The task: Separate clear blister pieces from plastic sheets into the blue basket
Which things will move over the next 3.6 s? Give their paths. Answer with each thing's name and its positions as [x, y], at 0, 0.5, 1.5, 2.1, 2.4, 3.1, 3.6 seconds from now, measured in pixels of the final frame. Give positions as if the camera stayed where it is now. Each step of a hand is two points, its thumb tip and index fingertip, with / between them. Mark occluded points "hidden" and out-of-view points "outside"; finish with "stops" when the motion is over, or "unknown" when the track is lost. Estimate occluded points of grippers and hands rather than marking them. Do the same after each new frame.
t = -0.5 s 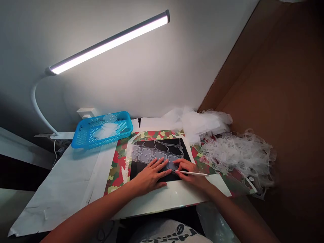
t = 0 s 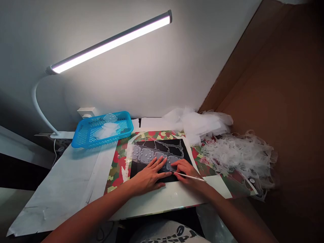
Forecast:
white craft knife: [189, 177] [224, 152] [208, 155] [206, 159] [174, 167] [170, 168] [183, 152]
clear blister sheet strip: [157, 155] [155, 155] [149, 156] [153, 157] [148, 154] stops
clear blister pieces: hidden [194, 144] [179, 156] [177, 149] [159, 156] [158, 157] [164, 153]
left hand: [165, 185]/[173, 174] [163, 184]/[173, 174] [171, 160]/[176, 155] [157, 166]/[161, 158] [152, 177]/[157, 167] [149, 176]/[156, 168] [147, 176]/[156, 168]
right hand: [176, 173]/[178, 177] [202, 147]/[207, 151] [192, 152]/[195, 154] [181, 151]/[183, 156] [161, 166]/[159, 166] [160, 168]/[162, 172] [170, 151]/[171, 156]

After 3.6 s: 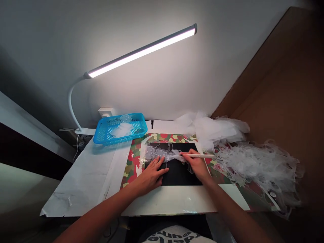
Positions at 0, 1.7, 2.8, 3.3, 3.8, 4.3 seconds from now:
white craft knife: [197, 156] [251, 165] [210, 163] [226, 168] [206, 171] [194, 176]
clear blister sheet strip: [161, 154] [157, 155] [159, 152] [174, 163] [175, 158] [174, 158]
clear blister pieces: [177, 155] [220, 150] [176, 165] [155, 144] [124, 129] [124, 129]
left hand: [159, 177]/[169, 170] [163, 175]/[170, 170] [176, 160]/[179, 161] [153, 139]/[151, 143] [167, 171]/[172, 163] [171, 182]/[177, 172]
right hand: [183, 154]/[184, 159] [226, 149]/[229, 156] [191, 157]/[193, 164] [206, 159]/[206, 162] [191, 165]/[190, 169] [181, 172]/[182, 176]

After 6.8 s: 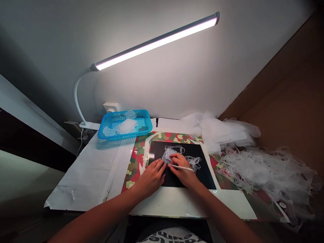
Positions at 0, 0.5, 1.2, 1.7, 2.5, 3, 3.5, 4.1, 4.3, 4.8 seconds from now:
white craft knife: [181, 167] [175, 176] [233, 172] [218, 170] [239, 164] [251, 161] [196, 154] [198, 115] [216, 99] [195, 128]
clear blister sheet strip: [178, 157] [179, 158] [175, 168] [198, 178] hidden hidden hidden hidden hidden hidden
clear blister pieces: [170, 155] [171, 155] [193, 165] [182, 168] [177, 160] [175, 159] [152, 138] [128, 125] stops
left hand: [163, 174]/[168, 165] [161, 174]/[167, 166] [169, 156]/[173, 157] [180, 163]/[180, 166] [177, 167]/[174, 151] [177, 166]/[173, 150] [148, 134]/[149, 132] [160, 127]/[160, 127] [168, 131]/[168, 131] [186, 156]/[190, 152]
right hand: [170, 165]/[172, 169] [169, 164]/[166, 166] [211, 164]/[214, 170] [199, 164]/[201, 170] unknown

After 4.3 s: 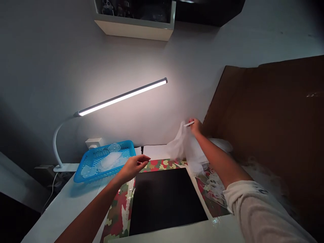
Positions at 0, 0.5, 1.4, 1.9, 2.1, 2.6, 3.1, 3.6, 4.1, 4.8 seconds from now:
white craft knife: [189, 124] [178, 152] [206, 101] [185, 154] [193, 177] [189, 175] [213, 208] [213, 212] [206, 222] outside
large clear blister sheet: [180, 143] [177, 147] [186, 140] [164, 199] [164, 200] [168, 190] [167, 192] [166, 192] [164, 193] [163, 214]
left hand: [149, 161]/[150, 161] [171, 186]/[175, 180] [182, 170]/[165, 146] [140, 186]/[137, 169] [135, 199]/[136, 182] [144, 184]/[146, 171] [136, 178]/[139, 173] [131, 178]/[136, 175] [135, 210]/[145, 186] [122, 228]/[135, 226]
right hand: [190, 118]/[187, 122] [175, 146]/[177, 145] [187, 104]/[192, 111] [180, 153]/[185, 155] [187, 173]/[192, 174] [187, 170]/[189, 171] [205, 188]/[212, 198] [204, 192]/[212, 203] [196, 216]/[206, 212] outside/[194, 237]

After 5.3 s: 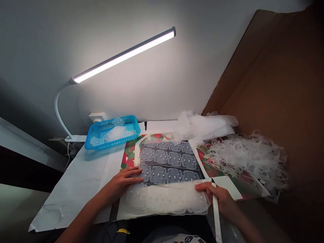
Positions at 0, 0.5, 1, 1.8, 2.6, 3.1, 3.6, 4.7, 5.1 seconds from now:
white craft knife: [216, 213] [215, 224] [202, 159] [199, 166] [236, 147] [258, 143] [222, 151] [208, 152] [189, 157]
large clear blister sheet: [167, 175] [160, 185] [162, 178] [162, 178] [159, 174] [160, 174] [161, 179] stops
clear blister piece: hidden hidden hidden hidden [206, 142] [222, 138] [191, 155] [178, 160] [155, 173]
left hand: [133, 181]/[144, 181] [117, 188]/[127, 189] [178, 177]/[182, 167] [177, 179]/[182, 168] [178, 178]/[183, 169] [192, 175]/[195, 162] [184, 147]/[190, 149] [173, 162]/[176, 154] [161, 162]/[161, 165]
right hand: [206, 196]/[198, 193] [200, 218]/[205, 219] [189, 156]/[185, 158] [184, 164]/[185, 168] [214, 140]/[217, 146] [226, 136]/[232, 140] [204, 149]/[208, 153] [190, 153]/[195, 157] [174, 156]/[178, 160]

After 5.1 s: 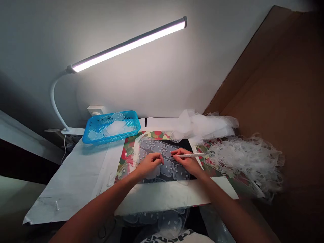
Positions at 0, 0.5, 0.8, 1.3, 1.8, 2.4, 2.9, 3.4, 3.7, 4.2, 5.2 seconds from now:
white craft knife: [189, 155] [186, 176] [196, 186] [200, 197] [238, 159] [183, 158] [184, 161] [209, 147] [197, 153] [189, 145] [170, 151]
clear blister piece: [154, 170] [161, 162] [173, 165] [177, 171] [231, 151] [230, 156] stops
clear blister piece: hidden hidden hidden hidden hidden hidden hidden [186, 146] [172, 151] [170, 155] hidden
left hand: [161, 159]/[161, 162] [160, 155]/[154, 149] [167, 168]/[166, 165] [169, 172]/[167, 172] [164, 171]/[166, 159] [166, 172]/[168, 160] [166, 173]/[169, 161] [166, 171]/[169, 162] [171, 144]/[173, 152] [172, 155]/[169, 154] [150, 160]/[154, 154]
right hand: [174, 154]/[178, 158] [174, 157]/[169, 152] [175, 163]/[175, 166] [178, 170]/[178, 173] [235, 147]/[237, 142] [172, 158]/[172, 160] [171, 159]/[171, 162] [195, 142]/[199, 147] [182, 150]/[185, 154] [176, 148]/[180, 151] [161, 152]/[164, 156]

